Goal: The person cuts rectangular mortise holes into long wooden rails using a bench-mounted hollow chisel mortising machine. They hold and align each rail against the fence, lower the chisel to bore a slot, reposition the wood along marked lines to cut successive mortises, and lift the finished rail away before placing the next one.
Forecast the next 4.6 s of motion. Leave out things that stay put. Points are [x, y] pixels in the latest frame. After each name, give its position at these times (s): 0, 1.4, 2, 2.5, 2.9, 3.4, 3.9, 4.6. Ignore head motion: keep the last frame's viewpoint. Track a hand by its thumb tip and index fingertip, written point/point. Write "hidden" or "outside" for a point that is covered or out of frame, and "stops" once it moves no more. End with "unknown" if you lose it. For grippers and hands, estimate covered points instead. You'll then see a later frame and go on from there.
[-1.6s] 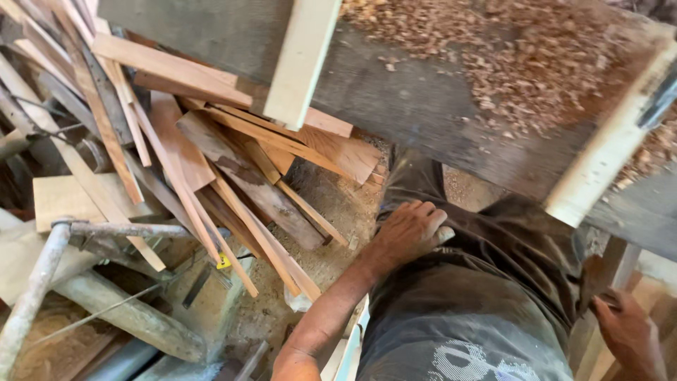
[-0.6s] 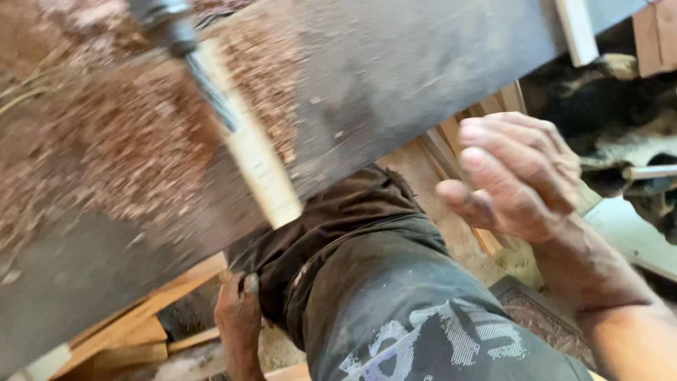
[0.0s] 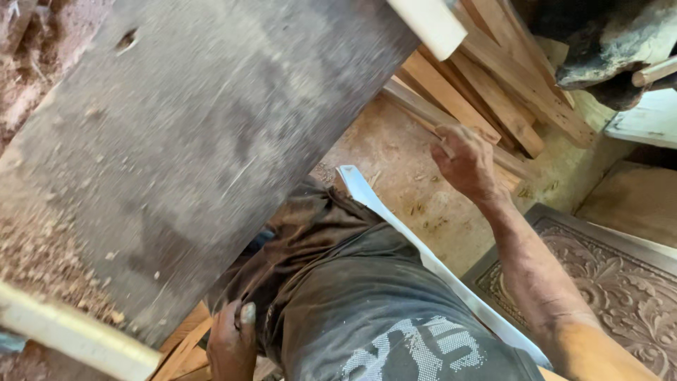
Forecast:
left hand: [251, 297]/[238, 290] outside [76, 359]/[93, 343] [89, 372]/[111, 350] outside [176, 365]/[196, 351] outside outside
right hand: [409, 128]/[419, 104] outside [105, 362]/[34, 358] [108, 344]/[25, 357] [77, 370]/outside outside outside outside

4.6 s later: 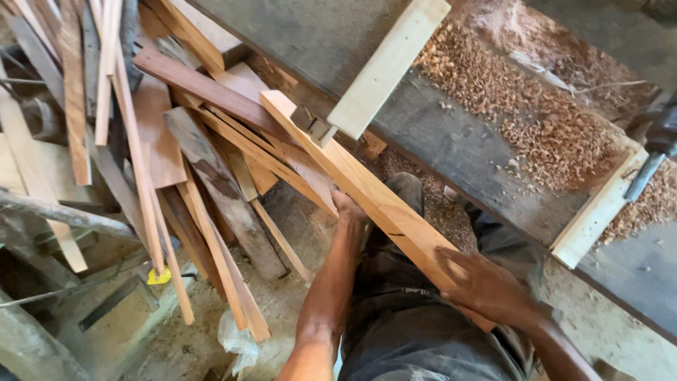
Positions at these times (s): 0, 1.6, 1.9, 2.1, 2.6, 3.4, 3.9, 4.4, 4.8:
long pale wooden rail with pencil marks: [365, 196] [415, 245] [423, 227] [423, 224] [433, 211] [370, 189] outside [580, 139] [554, 169]
left hand: [322, 159]/[359, 140] [382, 215]/[417, 217] [382, 220]/[411, 207] [382, 227]/[407, 212] [364, 213]/[411, 205] [425, 152]/[520, 135] [587, 218]/[516, 73] [381, 138]/[393, 33] [451, 198]/[450, 105]

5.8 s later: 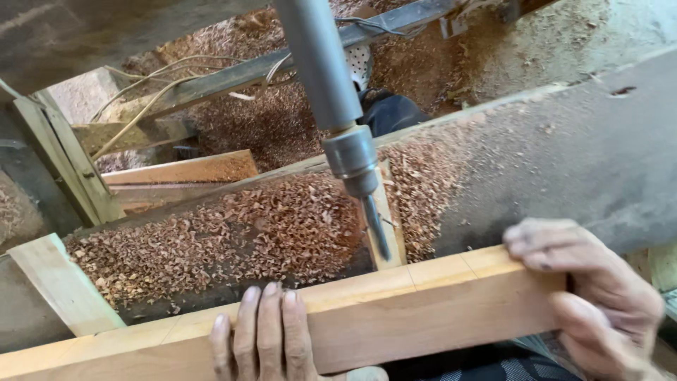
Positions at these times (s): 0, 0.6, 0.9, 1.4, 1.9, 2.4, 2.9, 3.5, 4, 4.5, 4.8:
long pale wooden rail with pencil marks: [222, 351] [192, 330] [182, 335] [182, 339] [180, 328] [168, 303] [179, 323] [163, 330] [170, 306] [172, 293] [172, 299]
left hand: [301, 320]/[288, 296] [270, 310]/[264, 307] [268, 305]/[264, 303] [268, 308]/[263, 307] [264, 300]/[262, 300] [258, 290]/[253, 287] [282, 322]/[258, 293] [254, 325]/[250, 318] [251, 332]/[248, 318] [244, 335]/[238, 322] [246, 317]/[242, 314]
right hand: [554, 294]/[535, 266] [554, 292]/[522, 282] [533, 302]/[525, 279] [555, 304]/[531, 285] [533, 288]/[526, 272] [522, 273]/[520, 255] [510, 275]/[516, 245] [517, 279]/[501, 272] [521, 271]/[539, 215] [526, 237]/[540, 178] [514, 236]/[530, 190]

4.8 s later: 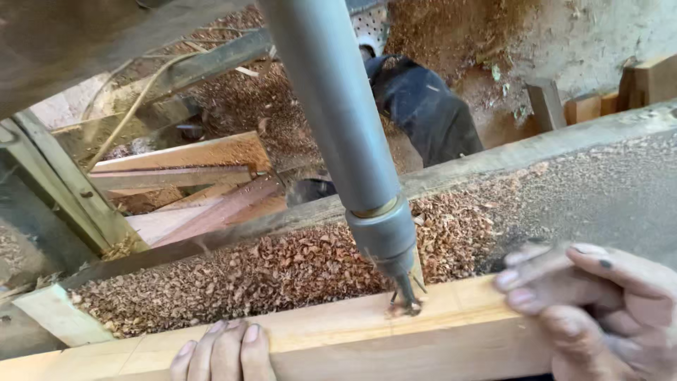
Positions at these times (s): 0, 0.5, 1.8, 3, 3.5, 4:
long pale wooden rail with pencil marks: [169, 358] [166, 367] [164, 341] [159, 357] [161, 356] [169, 358]
left hand: [255, 335]/[251, 334] [252, 346]/[249, 348] unknown
right hand: [559, 307]/[584, 243] [543, 340]/[571, 278] [550, 308]/[580, 232] [519, 348]/[544, 284] [523, 346]/[545, 283] [526, 345]/[550, 281]

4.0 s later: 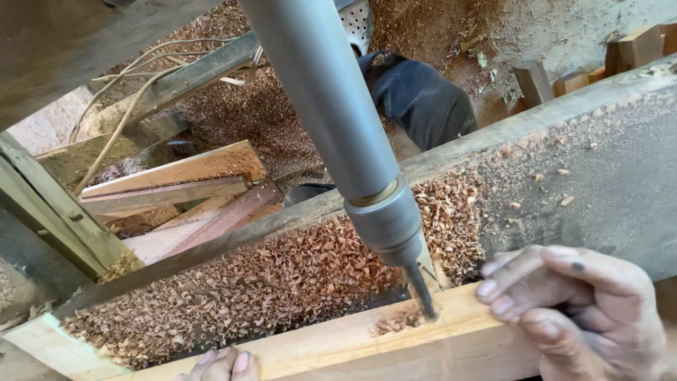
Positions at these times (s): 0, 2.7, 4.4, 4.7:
long pale wooden rail with pencil marks: [169, 373] [162, 370] [186, 349] [185, 352]
right hand: [541, 322]/[559, 253] [557, 295]/[540, 294] [622, 310]/[619, 248] [609, 308]/[614, 249]

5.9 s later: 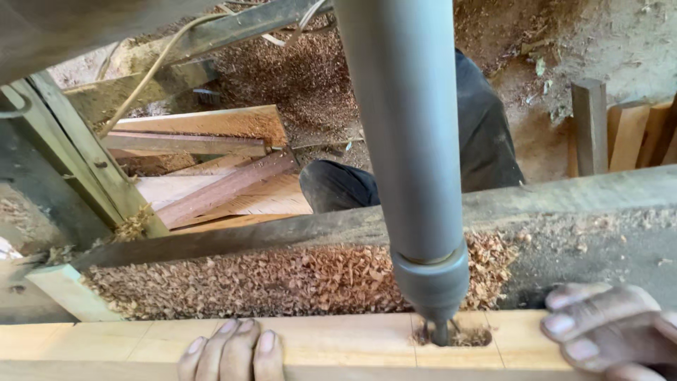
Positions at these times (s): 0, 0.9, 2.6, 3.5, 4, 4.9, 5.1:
long pale wooden rail with pencil marks: [169, 352] [184, 353] [195, 318] [185, 362] [155, 333] [149, 365] [187, 358]
left hand: [271, 333]/[266, 335] [280, 349]/[276, 340] unknown
right hand: [602, 353]/[585, 324] outside/[635, 351] [582, 358]/[626, 312] [625, 355]/[661, 307] [545, 364]/[590, 315] [541, 358]/[582, 295] [627, 353]/[670, 280]

